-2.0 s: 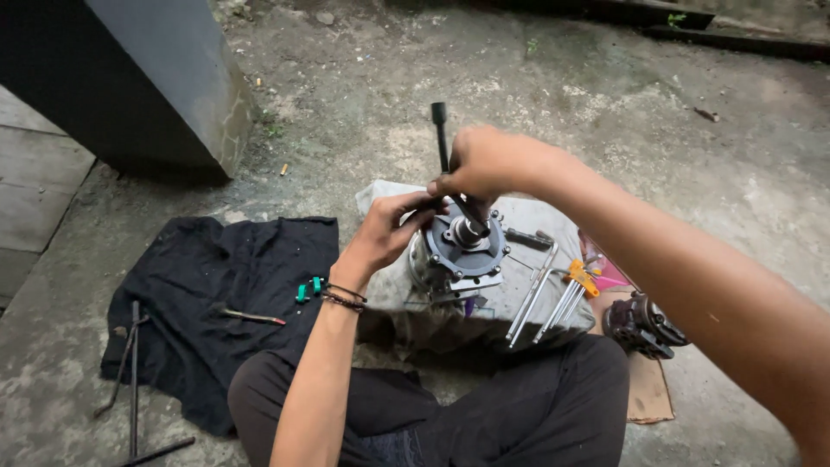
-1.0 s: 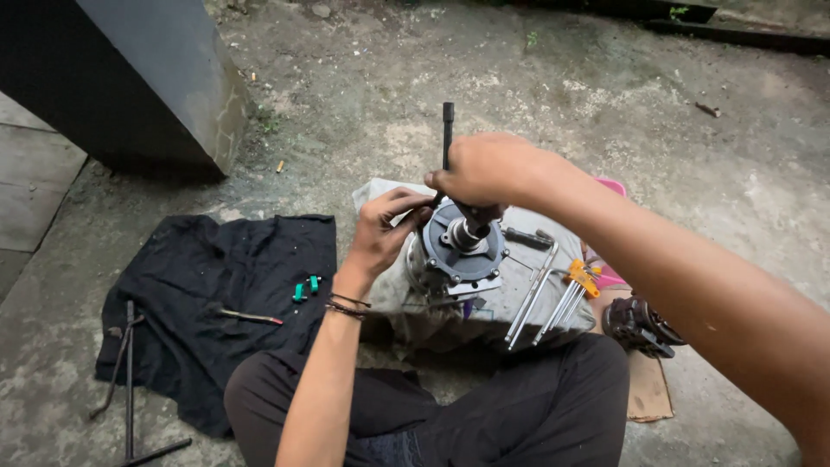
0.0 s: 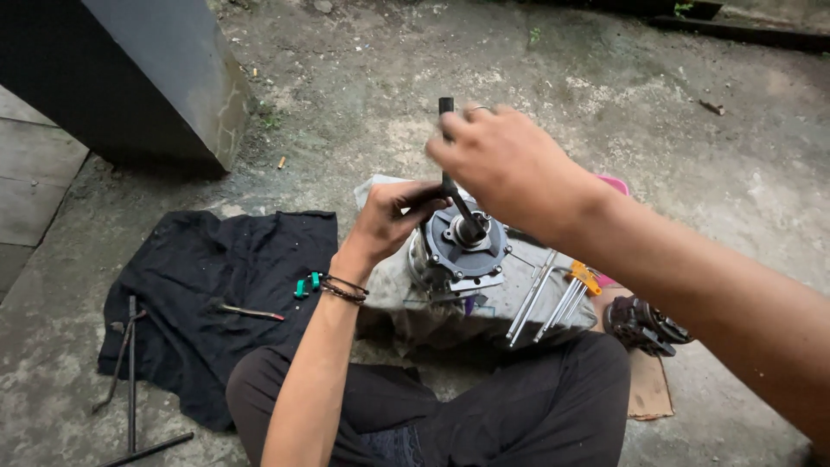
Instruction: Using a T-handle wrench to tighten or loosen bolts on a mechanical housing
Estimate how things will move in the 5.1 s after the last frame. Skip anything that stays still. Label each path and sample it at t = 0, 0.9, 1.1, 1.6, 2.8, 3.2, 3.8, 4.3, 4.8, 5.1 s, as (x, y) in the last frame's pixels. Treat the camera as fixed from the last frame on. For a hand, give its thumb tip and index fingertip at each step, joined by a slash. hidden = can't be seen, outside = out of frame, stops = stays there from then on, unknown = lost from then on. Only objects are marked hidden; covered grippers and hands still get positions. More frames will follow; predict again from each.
black Y-shaped socket wrench: (449, 184) (454, 182) (452, 189) (446, 176) (484, 177) (475, 178) (471, 181) (474, 187) (462, 171) (468, 161)
left hand: (438, 206)/(446, 190) (440, 206)/(453, 189) (438, 205)/(451, 195) (459, 260)/(422, 190) (482, 255)/(443, 209) (477, 258)/(438, 199) (465, 227)/(457, 188) (455, 212)/(464, 189) (454, 205)/(468, 186) (458, 199)/(469, 187)
right hand: (470, 156)/(452, 147) (465, 164)/(446, 161) (468, 165)/(479, 181) (448, 194)/(472, 189) (489, 181)/(488, 166) (480, 176)/(476, 167) (476, 169)/(475, 168) (474, 167)/(473, 175) (469, 183)/(483, 173) (461, 172)/(490, 156)

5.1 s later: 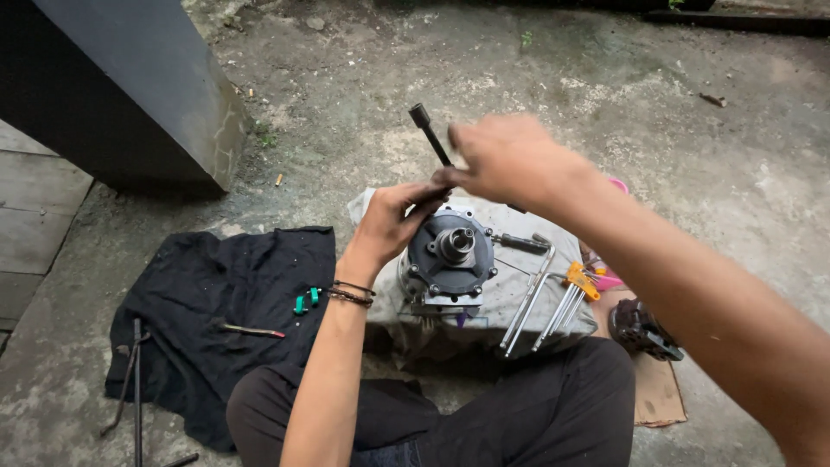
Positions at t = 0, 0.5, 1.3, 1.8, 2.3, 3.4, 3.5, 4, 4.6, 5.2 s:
right hand: (442, 178)/(471, 161) (455, 176)/(474, 166) (447, 183)/(459, 163) (467, 139)/(452, 113) (436, 172)/(457, 162) (463, 155)/(479, 152) (470, 159)/(440, 142) (438, 159)/(460, 162) (465, 152)/(472, 158) (467, 167)/(458, 152)

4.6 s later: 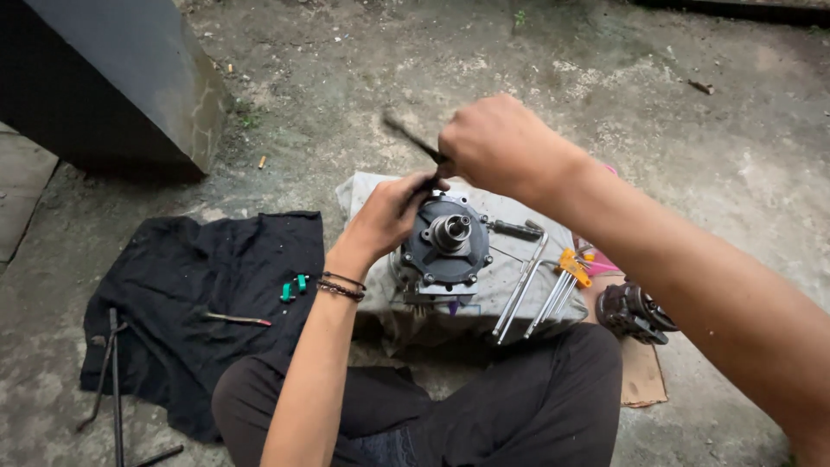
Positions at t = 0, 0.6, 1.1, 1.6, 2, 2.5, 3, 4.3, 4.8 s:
black Y-shaped socket wrench: (442, 162) (448, 170) (448, 169) (440, 168) (448, 169) (445, 163) (451, 171) (454, 182) (434, 161)
left hand: (427, 195)/(444, 179) (430, 200)/(440, 187) (424, 199)/(437, 175) (429, 200)/(440, 174) (429, 195)/(442, 175) (426, 195)/(445, 180) (422, 202)/(434, 184) (430, 207)/(438, 195) (429, 202)/(440, 192)
right hand: (463, 148)/(470, 154) (464, 163)/(456, 148) (455, 159)/(467, 174) (455, 152)/(464, 154) (442, 152)/(470, 180) (447, 159)/(467, 157) (465, 149)/(488, 147) (458, 174)/(460, 187) (433, 167)/(436, 157)

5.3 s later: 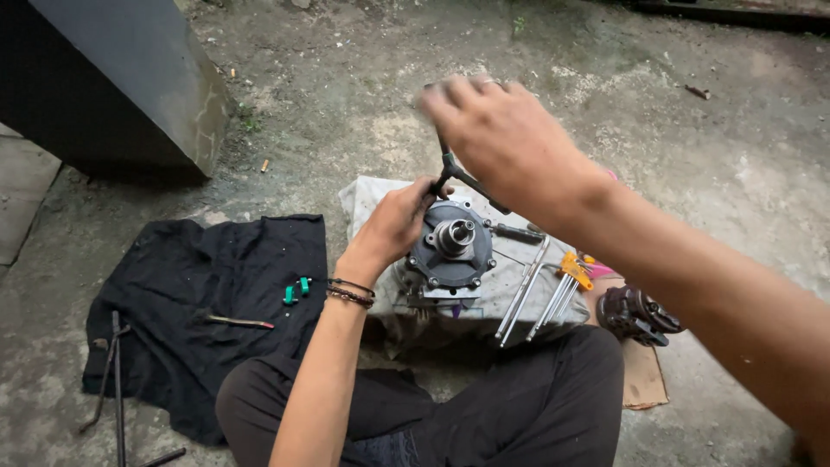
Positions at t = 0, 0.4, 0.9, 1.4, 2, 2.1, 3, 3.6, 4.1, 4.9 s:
black Y-shaped socket wrench: (450, 167) (440, 173) (441, 173) (475, 165) (456, 170) (454, 168) (470, 172) (459, 171) (467, 171) (467, 162)
left hand: (429, 207)/(446, 189) (431, 199)/(441, 191) (448, 229)/(401, 181) (451, 231)/(429, 190) (447, 228)/(431, 190) (448, 231)/(432, 192) (446, 228)/(427, 190) (444, 234)/(427, 193) (446, 231)/(429, 192) (449, 227)/(428, 191)
right hand: (474, 141)/(433, 92) (453, 169)/(465, 173) (442, 183)/(464, 173) (474, 167)/(467, 165) (453, 170)/(446, 172) (450, 168)/(442, 173) (462, 169)/(485, 166) (451, 177)/(471, 177) (478, 162)/(455, 168) (454, 177)/(484, 189)

